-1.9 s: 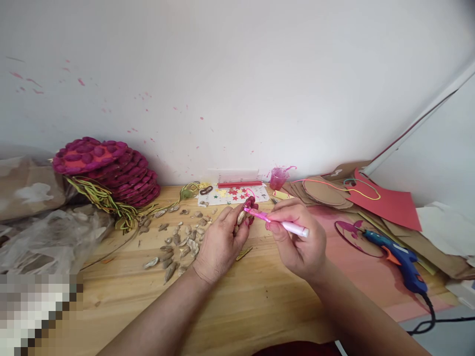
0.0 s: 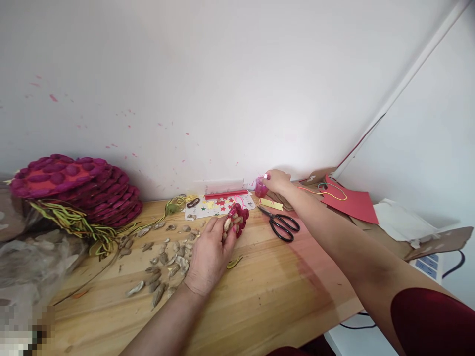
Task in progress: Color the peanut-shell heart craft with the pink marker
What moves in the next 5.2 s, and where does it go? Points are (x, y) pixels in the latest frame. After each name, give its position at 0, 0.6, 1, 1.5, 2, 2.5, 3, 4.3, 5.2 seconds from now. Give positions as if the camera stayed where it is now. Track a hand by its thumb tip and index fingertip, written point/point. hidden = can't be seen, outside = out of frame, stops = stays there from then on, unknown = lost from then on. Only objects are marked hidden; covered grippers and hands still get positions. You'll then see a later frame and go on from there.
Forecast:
pink and white marker: (265, 180) (278, 170) (264, 202) (259, 217) (256, 219) (256, 221) (260, 217) (255, 221) (262, 214)
left hand: (231, 227)/(233, 225) (229, 225)/(231, 229) (231, 226)/(232, 232) (235, 230)/(233, 240) (234, 230)/(232, 240) (234, 229)/(233, 238) (234, 230)/(236, 235) stops
right hand: (260, 179)/(264, 182) (279, 162)/(278, 167) (265, 198)/(268, 199) (257, 218)/(257, 215) (253, 220)/(254, 218) (251, 224)/(251, 220) (255, 221)/(255, 217) (251, 224)/(252, 222) (258, 216)/(260, 215)

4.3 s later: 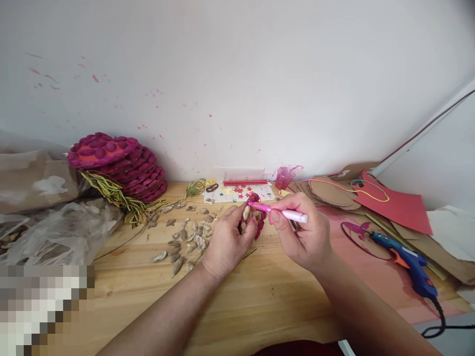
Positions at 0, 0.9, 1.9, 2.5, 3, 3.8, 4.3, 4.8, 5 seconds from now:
pink and white marker: (277, 211) (285, 205) (277, 203) (269, 210) (268, 210) (266, 208) (267, 208) (267, 205) (270, 204)
right hand: (272, 214)/(274, 212) (280, 206)/(283, 205) (275, 201)/(275, 203) (265, 210)/(265, 210) (263, 211)/(265, 211) (263, 210)/(263, 209) (263, 209)/(263, 210) (266, 206)/(265, 206) (269, 203)/(269, 206)

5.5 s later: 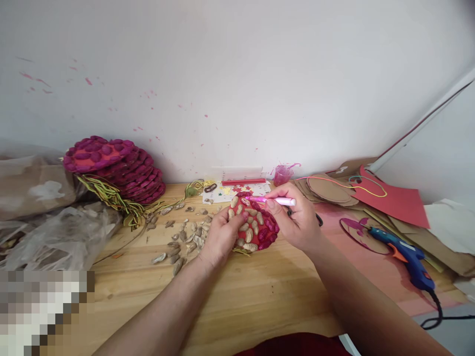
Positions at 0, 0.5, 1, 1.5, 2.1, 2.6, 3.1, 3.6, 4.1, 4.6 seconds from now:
pink and white marker: (270, 200) (269, 202) (268, 203) (273, 200) (305, 159) (287, 167) (285, 169) (300, 160) (284, 195) (283, 203)
left hand: (254, 212)/(249, 211) (248, 208)/(245, 208) (244, 206)/(241, 206) (246, 207)/(243, 205) (246, 205)/(242, 206) (246, 205)/(241, 206) (246, 205)/(242, 208) (247, 204)/(244, 206) (255, 212)/(252, 214) (252, 216)/(251, 220)
right hand: (268, 201)/(266, 201) (267, 202)/(267, 204) (265, 204)/(266, 205) (271, 200)/(270, 201) (301, 158)/(302, 160) (285, 168)/(285, 166) (282, 168)/(285, 170) (303, 152)/(298, 160) (285, 187)/(289, 193) (281, 199)/(287, 203)

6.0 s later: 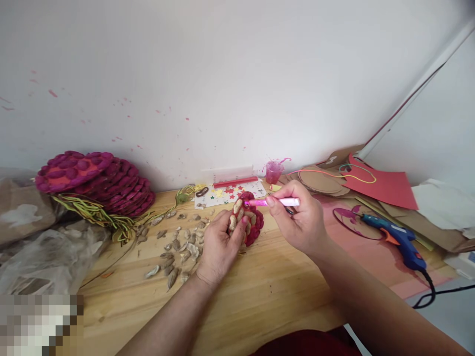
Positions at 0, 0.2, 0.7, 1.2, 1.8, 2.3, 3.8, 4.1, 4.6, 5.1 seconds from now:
peanut-shell heart craft: (246, 220) (247, 220) (247, 220) (248, 219) (248, 220) (247, 219) (250, 228) stops
left hand: (244, 218)/(239, 231) (244, 218)/(240, 231) (244, 219)/(238, 232) (244, 219)/(239, 232) (246, 220)/(240, 232) (245, 220)/(240, 230) (249, 217)/(244, 221) (248, 217)/(243, 221) (248, 217)/(243, 218) (247, 219)/(243, 222)
right hand: (270, 197)/(276, 203) (270, 197)/(278, 202) (273, 190)/(280, 197) (274, 190)/(281, 197) (274, 190)/(270, 195) (267, 203)/(263, 206) (266, 200)/(263, 202) (266, 200)/(263, 201) (265, 200)/(262, 201) (261, 206)/(258, 209)

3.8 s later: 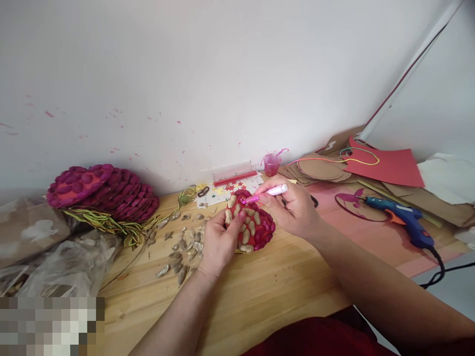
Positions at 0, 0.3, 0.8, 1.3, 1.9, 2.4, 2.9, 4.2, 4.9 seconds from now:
pink and white marker: (265, 194) (266, 193) (263, 196) (261, 200) (262, 198) (264, 193) (266, 191) (272, 189) (258, 206)
right hand: (260, 193)/(258, 195) (261, 193)/(259, 194) (260, 193)/(257, 195) (256, 200)/(254, 203) (257, 198)/(254, 200) (260, 193)/(259, 194) (263, 189)/(262, 191) (265, 184)/(271, 191) (251, 207)/(252, 209)

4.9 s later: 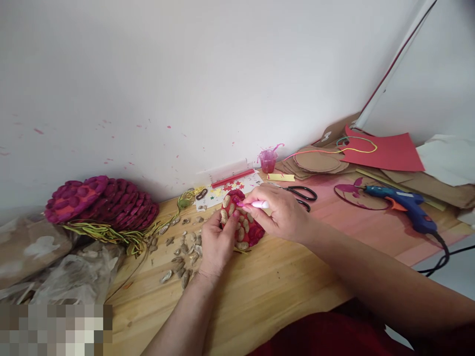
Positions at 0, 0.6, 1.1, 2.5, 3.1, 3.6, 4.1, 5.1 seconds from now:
pink and white marker: (254, 206) (256, 200) (257, 197) (260, 193) (260, 192) (262, 192) (261, 191) (259, 195)
left hand: (241, 212)/(238, 217) (240, 209)/(236, 209) (240, 209)/(237, 207) (241, 211)/(239, 205) (241, 211)/(238, 206) (241, 211)/(238, 206) stops
right hand: (247, 207)/(248, 209) (250, 201)/(251, 203) (252, 197)/(252, 200) (255, 193)/(260, 194) (254, 195)/(259, 194) (255, 192)/(260, 193) (254, 192)/(260, 193) (255, 196)/(257, 197)

